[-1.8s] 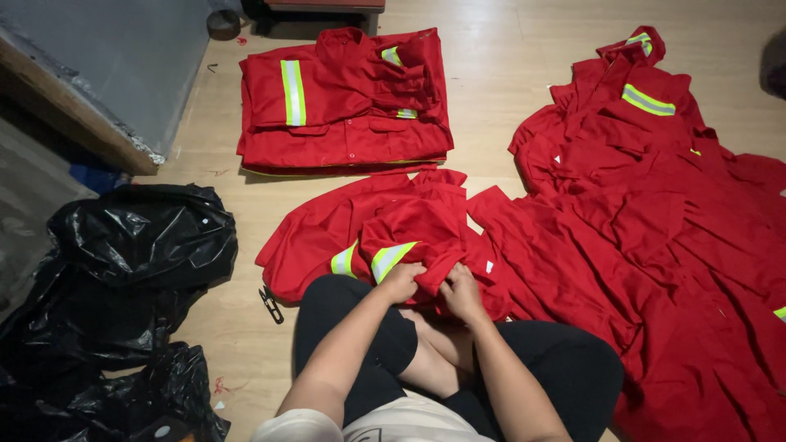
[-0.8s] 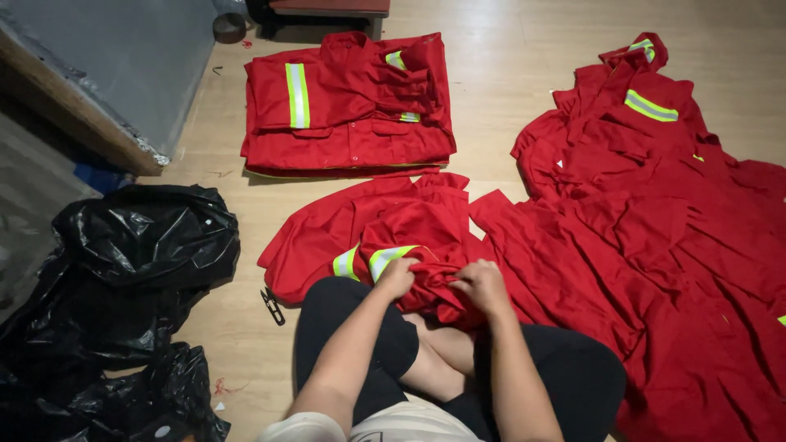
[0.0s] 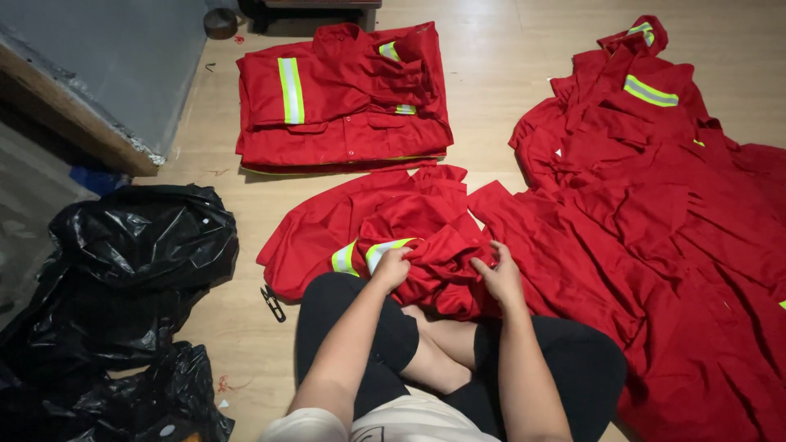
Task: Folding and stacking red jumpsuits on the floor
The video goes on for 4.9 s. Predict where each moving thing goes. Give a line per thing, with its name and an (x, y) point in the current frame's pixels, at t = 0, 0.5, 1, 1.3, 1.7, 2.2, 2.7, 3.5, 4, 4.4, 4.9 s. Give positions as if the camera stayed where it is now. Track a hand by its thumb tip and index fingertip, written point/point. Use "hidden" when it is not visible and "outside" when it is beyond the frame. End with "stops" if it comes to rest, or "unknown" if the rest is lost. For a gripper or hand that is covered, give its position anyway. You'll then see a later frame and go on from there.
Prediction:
red jumpsuit with reflective stripes: (391, 238) (393, 238) (384, 234) (388, 238) (388, 235) (389, 229) (387, 227) (408, 224) (418, 234) (427, 239) (426, 234)
left hand: (408, 262)/(420, 254) (429, 266)/(430, 266) (335, 234)/(331, 232) (357, 229)/(316, 227) (431, 279)/(451, 251) (390, 247)/(385, 221) (374, 229)/(373, 210) (341, 184)/(325, 162) (438, 249)/(440, 211) (437, 227)/(420, 225) (386, 203)/(389, 206)
right hand: (472, 259)/(490, 242) (522, 248)/(528, 248) (508, 238)/(527, 222) (464, 274)/(481, 257) (430, 281)/(431, 273) (458, 261)/(458, 254) (436, 262)/(461, 236) (510, 236)/(504, 237) (500, 227)/(504, 218) (505, 244)/(505, 231) (500, 254)/(500, 248)

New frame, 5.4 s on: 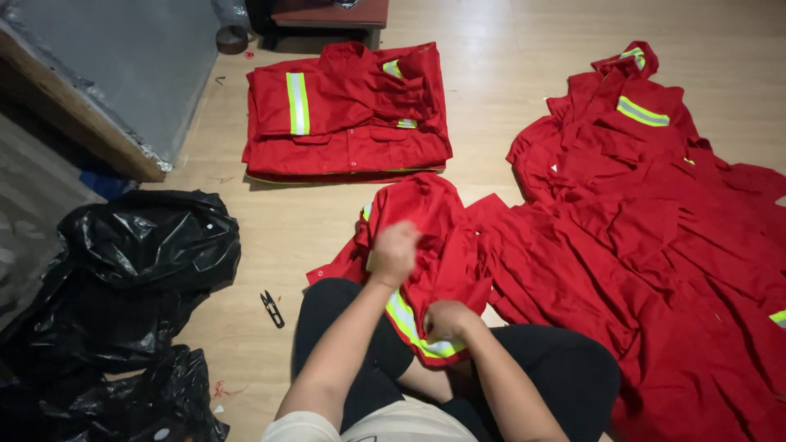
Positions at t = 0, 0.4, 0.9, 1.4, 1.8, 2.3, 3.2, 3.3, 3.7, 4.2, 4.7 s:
left hand: (417, 236)/(421, 231) (395, 258)/(396, 263) (430, 250)/(433, 250) (432, 260)/(421, 238) (434, 262)/(427, 265) (418, 288)/(413, 286) (425, 244)/(425, 249) (428, 242)/(428, 240) (438, 290)/(434, 284) (418, 286)/(422, 287) (443, 290)/(438, 291)
right hand: (426, 344)/(425, 333) (429, 341)/(428, 333) (456, 270)/(455, 256) (486, 266)/(478, 254) (469, 264)/(466, 267) (449, 272)/(455, 274) (493, 241)/(491, 241) (501, 242)/(499, 238) (456, 269)/(455, 269) (408, 301)/(408, 300) (448, 279)/(443, 276)

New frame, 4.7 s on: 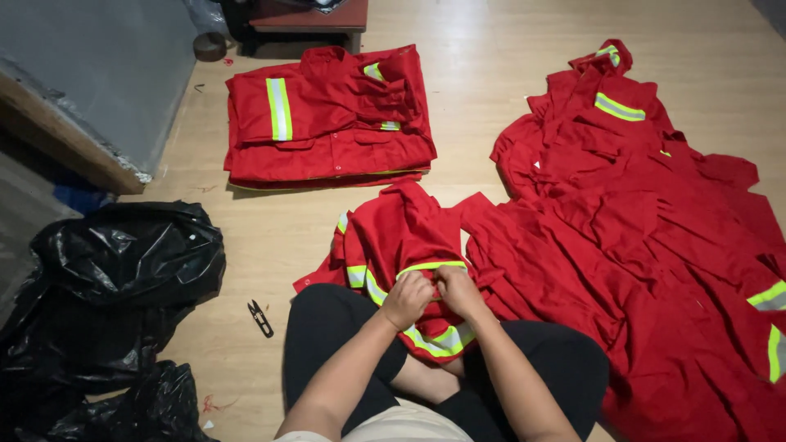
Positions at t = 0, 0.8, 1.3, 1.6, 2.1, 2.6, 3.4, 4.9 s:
left hand: (433, 292)/(429, 293) (398, 270)/(408, 262) (411, 256)/(406, 257) (383, 248)/(387, 246) (419, 269)/(413, 252) (408, 259)/(421, 237) (397, 250)/(400, 247) (396, 270)/(396, 264)
right hand: (438, 282)/(433, 279) (463, 269)/(462, 269) (428, 282)/(423, 263) (451, 270)/(451, 276) (428, 271)/(437, 248) (474, 252)/(468, 259) (431, 266)/(438, 262) (534, 247)/(533, 233)

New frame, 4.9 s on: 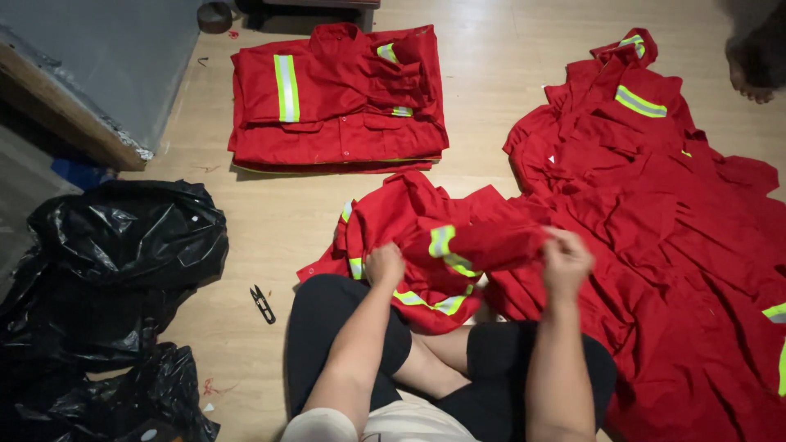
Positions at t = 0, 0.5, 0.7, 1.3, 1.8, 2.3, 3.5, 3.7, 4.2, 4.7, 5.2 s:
red jumpsuit with reflective stripes: (415, 248) (396, 245) (392, 247) (391, 246) (393, 247) (393, 246) (393, 245) (392, 246) (402, 246) (395, 246) (392, 246)
left hand: (400, 260)/(400, 254) (431, 250)/(421, 227) (413, 260)/(433, 229) (427, 268)/(428, 264) (403, 254)/(416, 245) (400, 248)/(418, 238) (428, 268)/(436, 251) (423, 275)/(425, 248) (420, 255)/(417, 251) (448, 237)/(431, 223) (411, 226)/(416, 225)
right hand: (544, 244)/(544, 229) (479, 243)/(483, 238) (445, 268)/(447, 260) (454, 260)/(459, 260) (445, 272)/(434, 272) (443, 263)/(438, 259) (457, 265)/(458, 268) (466, 263)/(465, 267) (552, 227)/(550, 235) (457, 260)/(464, 262) (469, 241)/(467, 243)

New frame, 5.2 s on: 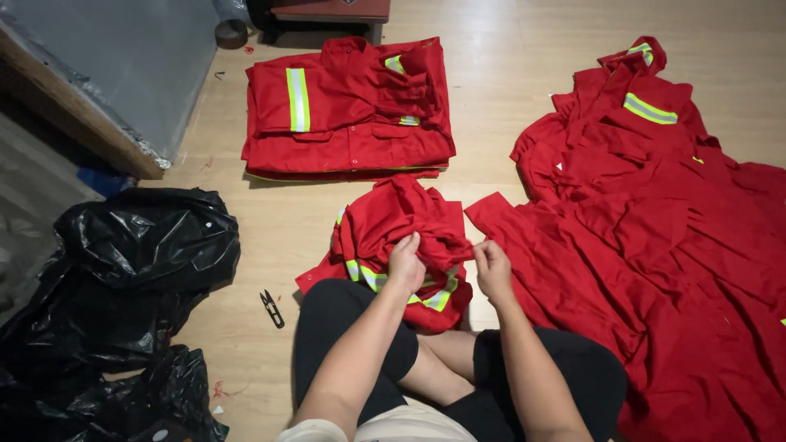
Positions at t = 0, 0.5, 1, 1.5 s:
left hand: (418, 232)/(423, 231) (423, 236)/(429, 239) (431, 235)/(427, 232) (402, 228)/(411, 236)
right hand: (476, 247)/(473, 249) (450, 258)/(460, 259) (476, 256)/(471, 256) (436, 307)/(453, 313)

